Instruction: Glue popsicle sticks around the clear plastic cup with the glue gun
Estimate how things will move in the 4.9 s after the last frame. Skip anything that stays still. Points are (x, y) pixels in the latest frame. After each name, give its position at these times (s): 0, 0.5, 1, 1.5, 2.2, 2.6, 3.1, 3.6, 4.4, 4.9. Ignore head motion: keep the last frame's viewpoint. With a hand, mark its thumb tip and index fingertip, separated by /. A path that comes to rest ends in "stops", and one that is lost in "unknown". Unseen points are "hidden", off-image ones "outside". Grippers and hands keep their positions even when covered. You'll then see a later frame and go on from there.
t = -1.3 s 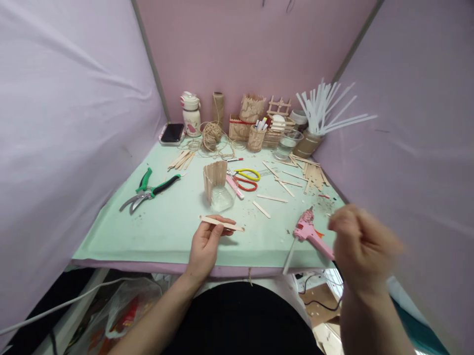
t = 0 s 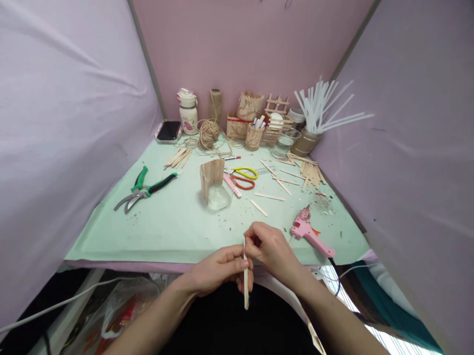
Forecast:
wooden popsicle stick: (246, 273) (242, 263) (229, 236) (223, 230) (222, 231) (220, 226) (220, 226) (231, 242) stops
pink hot glue gun: (304, 229) (304, 229) (304, 229) (304, 229) (305, 227) (287, 235) (282, 237) (278, 241) (264, 250) (260, 251)
left hand: (252, 260)/(252, 267) (247, 253)/(247, 261) (231, 246)/(231, 229) (217, 235)/(221, 230) (219, 228)/(218, 228) (215, 219)/(210, 221) (215, 220)/(212, 222) (225, 249)/(235, 246) (231, 264)/(244, 256) (231, 264)/(243, 257)
right hand: (251, 242)/(249, 245) (249, 229)/(242, 231) (253, 218)/(253, 219) (305, 233)/(312, 223) (301, 229)/(286, 233) (283, 236)/(270, 246) (278, 238)/(266, 250) (274, 248)/(263, 245) (264, 256)/(262, 259) (260, 256)/(264, 265)

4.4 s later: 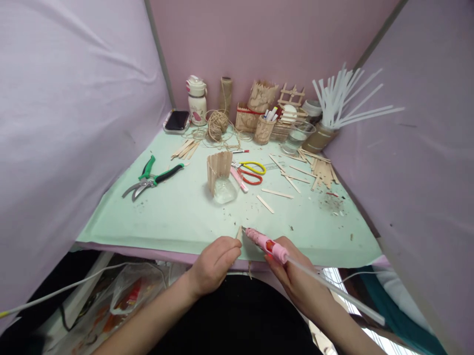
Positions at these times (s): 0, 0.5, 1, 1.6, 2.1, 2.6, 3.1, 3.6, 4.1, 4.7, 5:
wooden popsicle stick: (237, 237) (237, 235) (237, 236) (236, 235) (236, 236) (236, 235) (234, 237) (233, 237) (230, 238) (225, 234) (225, 232)
left hand: (234, 258)/(248, 252) (234, 258)/(247, 252) (235, 258)/(246, 253) (233, 257)/(244, 251) (233, 256)/(244, 251) (228, 253)/(241, 250) (222, 248)/(233, 247) (222, 248)/(233, 246) (221, 244)/(231, 242) (216, 234)/(222, 235) (215, 232)/(221, 234)

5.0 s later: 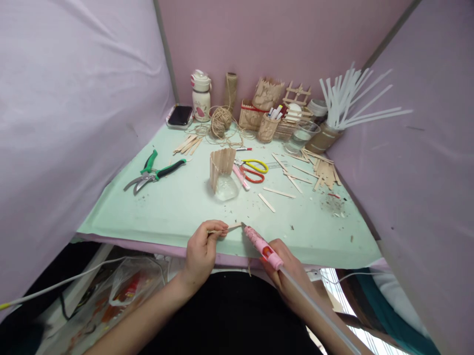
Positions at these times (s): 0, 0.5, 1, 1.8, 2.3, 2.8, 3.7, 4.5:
wooden popsicle stick: (227, 229) (227, 229) (232, 234) (238, 214) (238, 218) (240, 218) (237, 217) (239, 214)
pink hot glue gun: (266, 251) (268, 250) (266, 251) (294, 245) (289, 251) (289, 249) (279, 250) (289, 248)
left hand: (217, 228)/(222, 230) (218, 231)/(224, 232) (223, 245)/(231, 243) (231, 220)/(231, 214) (228, 226)/(228, 217) (227, 226)/(227, 219) (225, 226)/(226, 217) (225, 225)/(225, 215)
right hand: (265, 253)/(264, 258) (265, 253)/(264, 257) (264, 252)/(265, 259) (280, 247)/(271, 225) (278, 250)/(271, 238) (279, 247)/(271, 235) (272, 248)/(267, 240) (277, 248)/(273, 235)

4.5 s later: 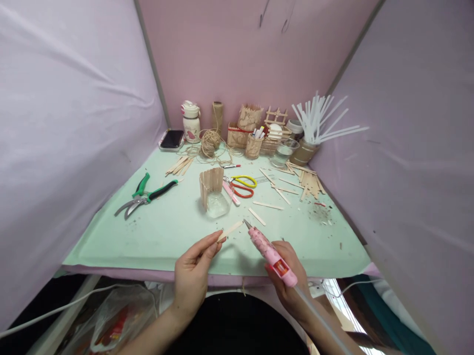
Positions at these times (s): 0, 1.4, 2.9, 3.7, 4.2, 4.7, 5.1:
wooden popsicle stick: (230, 231) (226, 228) (245, 241) (233, 236) (236, 246) (240, 247) (234, 255)
pink hot glue gun: (276, 261) (282, 246) (299, 235) stops
left hand: (216, 244)/(216, 234) (213, 238)/(212, 231) (238, 255)/(240, 247) (232, 250)/(230, 243) (243, 251)/(235, 248) (245, 255)/(239, 254) (241, 249)/(235, 245)
right hand: (268, 262)/(263, 250) (279, 248)/(277, 242) (259, 227)/(256, 232) (264, 237)/(265, 257) (249, 225)/(245, 225) (252, 223)/(252, 230) (258, 223)/(256, 236)

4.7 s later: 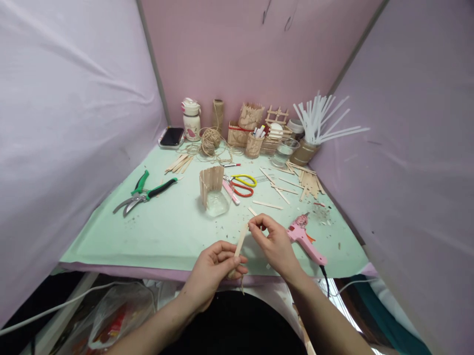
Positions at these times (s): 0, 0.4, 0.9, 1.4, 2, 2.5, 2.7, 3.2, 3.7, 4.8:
wooden popsicle stick: (239, 246) (234, 254) (225, 221) (221, 225) (218, 235) (214, 235) (222, 248) (226, 246) (222, 231) (222, 233)
left hand: (245, 254)/(238, 253) (241, 248)/(235, 244) (233, 223)/(228, 223) (232, 232)/(229, 227) (229, 238)/(228, 239) (225, 236)/(223, 234) (235, 247)/(235, 249) (234, 247)/(239, 250) (232, 233)/(231, 231) (233, 233)/(236, 233)
right hand: (252, 222)/(251, 229) (258, 222)/(256, 235) (239, 242)/(237, 240) (238, 239)/(235, 246) (242, 237)/(239, 248) (293, 239)/(293, 237) (254, 249)/(254, 244) (248, 247)/(244, 253) (247, 238)/(242, 243) (244, 235)/(244, 248)

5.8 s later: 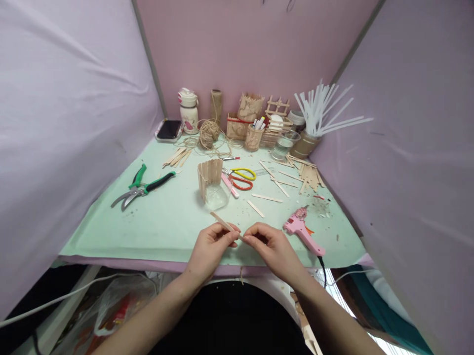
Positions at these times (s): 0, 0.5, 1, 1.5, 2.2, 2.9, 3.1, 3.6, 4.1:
wooden popsicle stick: (229, 228) (235, 235) (234, 229) (234, 241) (219, 216) (206, 234) stops
pink hot glue gun: (298, 226) (298, 226) (298, 226) (298, 226) (298, 226) (308, 222) (274, 238) (245, 247) (243, 249)
left hand: (239, 231)/(239, 232) (242, 238)/(243, 241) (240, 238)/(241, 241) (241, 241)/(241, 250) (229, 217)/(226, 218) (214, 234)/(216, 234) stops
right hand: (245, 236)/(245, 243) (244, 241)/(248, 250) (248, 247)/(246, 254) (248, 249)/(251, 252) (295, 263)/(285, 251) (302, 227)/(294, 225) (274, 243)/(264, 246) (249, 256)/(244, 257) (246, 259)/(239, 254)

